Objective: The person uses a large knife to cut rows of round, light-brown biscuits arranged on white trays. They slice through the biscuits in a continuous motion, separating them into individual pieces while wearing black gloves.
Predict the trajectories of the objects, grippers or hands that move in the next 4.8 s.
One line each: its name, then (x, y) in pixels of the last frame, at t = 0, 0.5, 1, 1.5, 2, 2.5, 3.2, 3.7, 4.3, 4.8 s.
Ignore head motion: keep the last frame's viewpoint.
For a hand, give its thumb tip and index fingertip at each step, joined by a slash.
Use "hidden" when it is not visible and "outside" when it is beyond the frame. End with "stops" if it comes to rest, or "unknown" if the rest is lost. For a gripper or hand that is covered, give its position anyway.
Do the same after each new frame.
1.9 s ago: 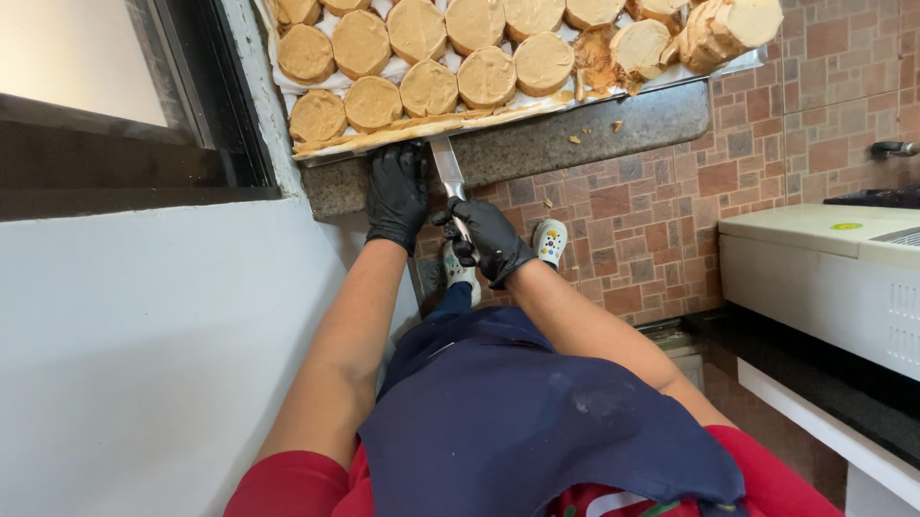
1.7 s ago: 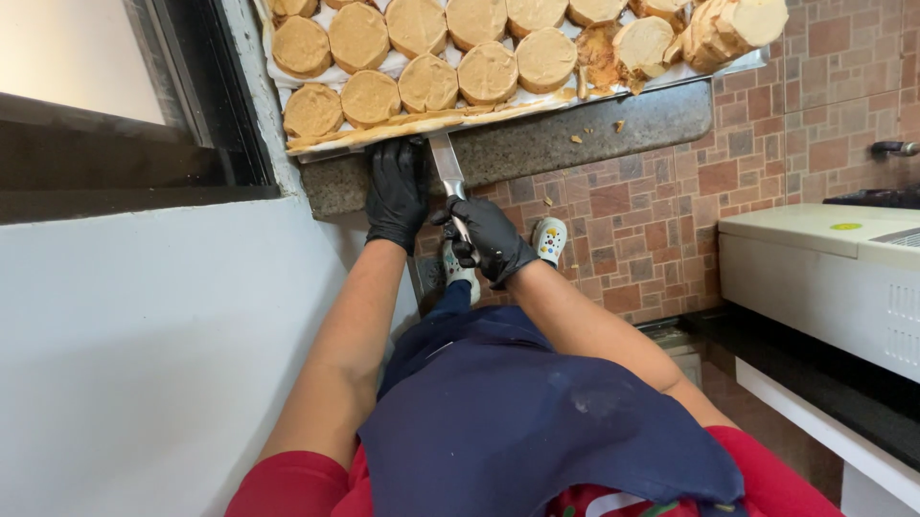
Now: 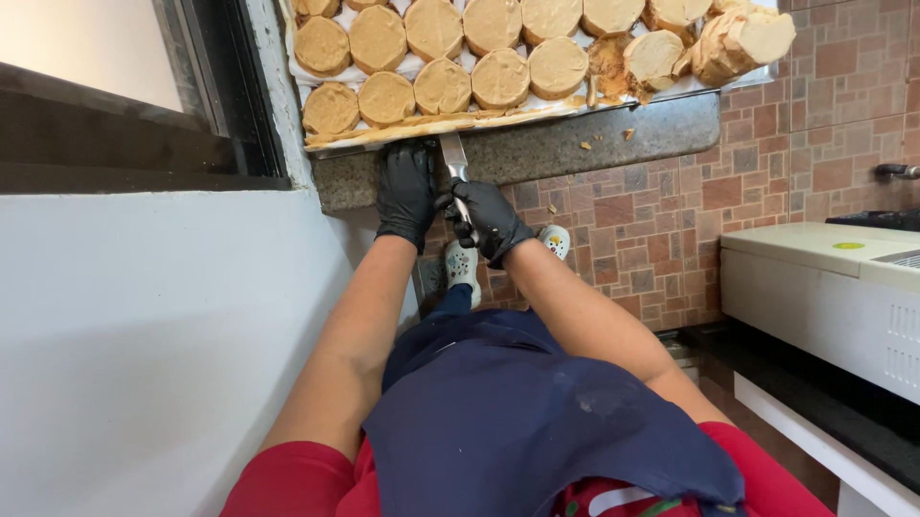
large steel knife: (456, 167) (454, 164) (458, 159) (470, 180) (458, 176) (419, 169) (413, 162) (500, 179) (483, 155) (477, 154)
left hand: (424, 160)/(415, 157) (429, 160)/(417, 165) (436, 158)/(426, 156) (431, 158)/(420, 158) (402, 167)/(389, 154) (416, 171)/(391, 154) (410, 161)/(395, 154) (399, 165)/(381, 156) (444, 161)/(439, 146) (448, 155)/(437, 153)
right hand: (447, 186)/(444, 199) (448, 188)/(442, 203) (443, 180)/(441, 197) (470, 213)/(467, 222) (469, 213)/(469, 222) (401, 151)/(402, 164) (394, 162)/(397, 176) (503, 219)/(497, 232) (473, 154)/(468, 168) (463, 117)/(459, 112)

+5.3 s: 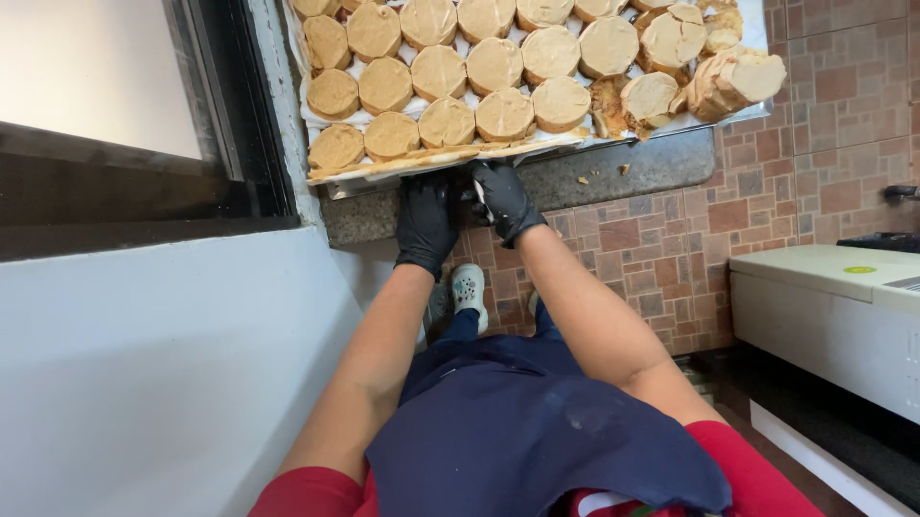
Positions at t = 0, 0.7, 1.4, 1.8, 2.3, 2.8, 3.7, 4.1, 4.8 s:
large steel knife: (479, 188) (531, 177) (520, 179) (529, 180) (566, 194) (553, 172) (547, 154) (549, 181) (577, 249)
left hand: (455, 187)/(445, 178) (450, 201)/(441, 181) (529, 195)/(512, 169) (512, 202)/(496, 170) (509, 190)/(491, 173) (507, 189)/(490, 177) (512, 189)/(498, 170) (514, 185)/(497, 169) (516, 180)/(509, 178)
right hand: (462, 158)/(459, 158) (521, 163)/(516, 182) (511, 146)/(502, 165) (522, 189)/(516, 214) (559, 223)/(549, 233) (543, 166)/(532, 178) (541, 132)/(536, 138) (547, 157)/(534, 183) (581, 313)/(570, 311)

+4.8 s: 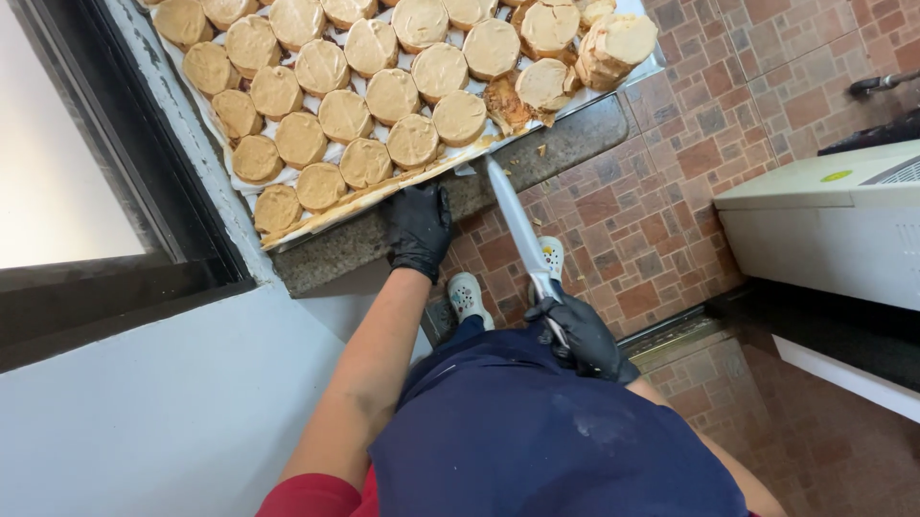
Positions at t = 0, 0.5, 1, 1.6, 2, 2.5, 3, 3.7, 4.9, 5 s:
large steel knife: (523, 237) (557, 218) (524, 173) (506, 154) (509, 159) (510, 153) (503, 145) (544, 192) (568, 179) (564, 172)
left hand: (441, 190)/(437, 189) (439, 192)/(436, 184) (440, 193)/(435, 188) (442, 195)/(436, 185) (440, 193)/(436, 181) (439, 195)/(437, 184) (442, 192)/(436, 182) (438, 193)/(431, 191) (533, 149)/(519, 138) (530, 150)/(518, 140)
right hand: (542, 297)/(534, 297) (563, 276)/(558, 288) (521, 205)/(515, 215) (497, 162)/(490, 177) (503, 170)/(497, 182) (501, 160)/(498, 174) (501, 133)/(496, 148) (558, 241)/(549, 253) (588, 226)/(581, 241) (582, 214)/(576, 229)

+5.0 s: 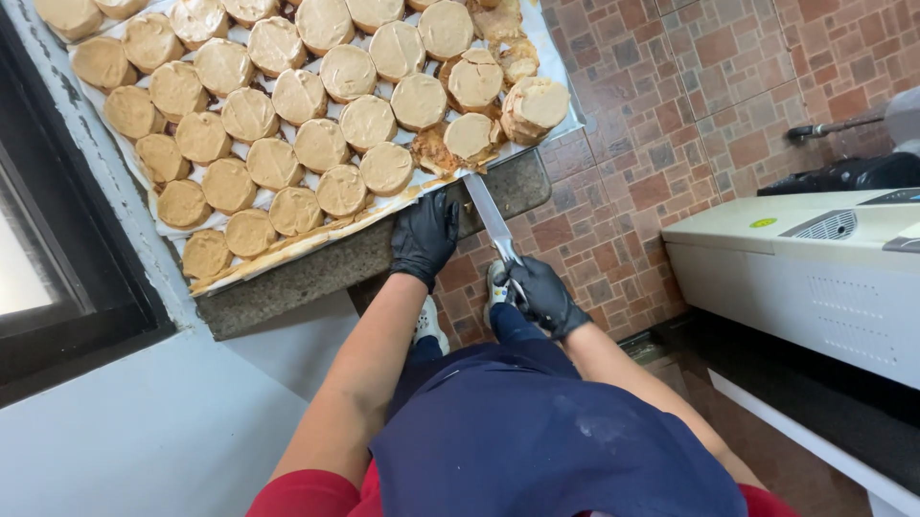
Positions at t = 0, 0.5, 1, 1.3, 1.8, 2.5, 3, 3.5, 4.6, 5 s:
large steel knife: (493, 223) (476, 196) (477, 188) (477, 187) (495, 225) (763, 80) outside outside outside outside
paper-lined tray of round biscuits: (322, 118) (322, 118) (322, 118) (322, 118) (322, 118) (322, 118) (322, 118) (322, 118) (348, 132) (369, 144)
left hand: (457, 203)/(446, 192) (457, 203)/(447, 192) (461, 201)/(448, 189) (459, 201)/(447, 188) (456, 203)/(445, 199) (453, 200)/(444, 207) (468, 176)/(465, 192) (475, 200)/(472, 206) (523, 126)/(523, 125) (542, 172)/(543, 175)
right hand: (508, 264)/(503, 278) (473, 204)/(473, 222) (473, 201)/(473, 219) (473, 202)/(473, 220) (519, 264)/(518, 286) (786, 150)/(746, 165) outside outside outside outside

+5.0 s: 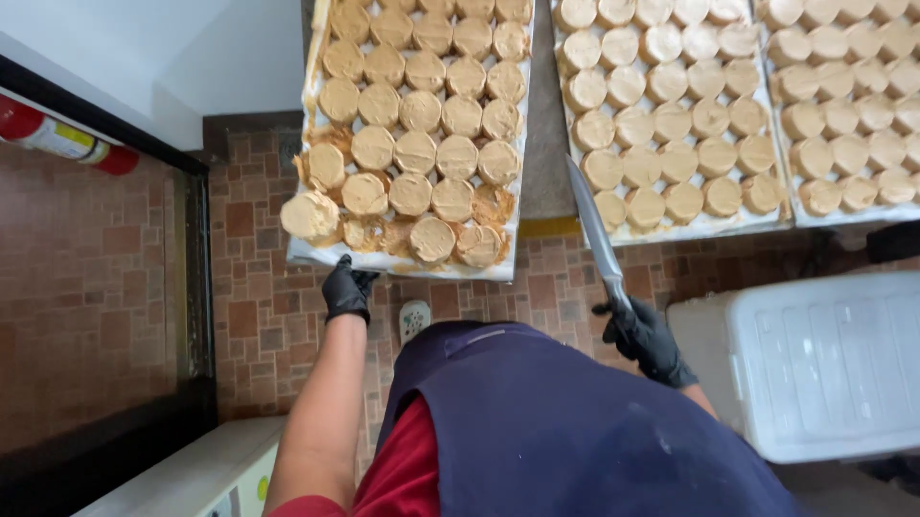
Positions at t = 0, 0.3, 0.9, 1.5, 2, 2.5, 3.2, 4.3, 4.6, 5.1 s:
large steel knife: (598, 241) (565, 248) (550, 225) (568, 204) (566, 198) (558, 180) (551, 164) (534, 182) (523, 183) (531, 182)
paper-lined tray of round biscuits: (420, 115) (410, 125) (408, 123) (408, 123) (407, 130) (401, 147) (404, 147) (393, 148) stops
left hand: (348, 249)/(351, 257) (331, 256)/(335, 259) (340, 278)/(358, 280) (489, 264)/(480, 251) (520, 225)/(495, 193) (520, 218)/(495, 193) (506, 197)/(496, 197) (489, 217)/(481, 212) stops
right hand: (619, 300)/(606, 299) (591, 294)/(584, 294) (578, 267)/(569, 273) (609, 232)/(603, 246) (610, 220)/(608, 238) (597, 209)/(598, 225) (588, 190)/(587, 204) (570, 209)/(569, 213) (552, 206)/(548, 219) (561, 211)/(558, 226)

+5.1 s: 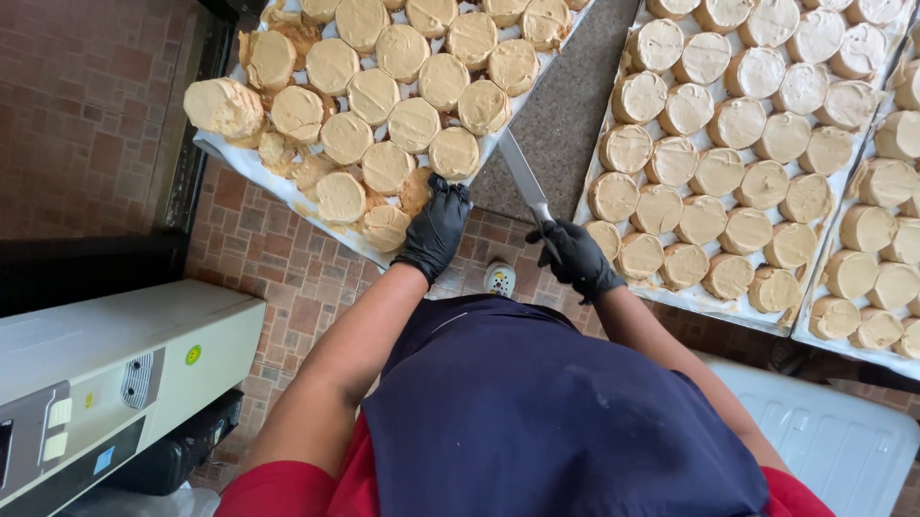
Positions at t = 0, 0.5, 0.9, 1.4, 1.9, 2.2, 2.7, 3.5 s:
large steel knife: (526, 178) (526, 139) (528, 125) (538, 123) (558, 71) (558, 83) (566, 58) (546, 189)
left hand: (462, 199)/(457, 192) (454, 201)/(453, 194) (463, 200)/(458, 192) (460, 200)/(455, 191) (465, 200)/(456, 187) (454, 208)/(453, 198) (462, 202)/(460, 191) (473, 202)/(476, 191)
right hand: (543, 222)/(536, 235) (529, 168)/(526, 175) (526, 150)/(522, 163) (533, 159)/(524, 168) (551, 91)/(546, 108) (548, 110)/(541, 119) (559, 75)/(551, 87) (580, 244)/(566, 264)

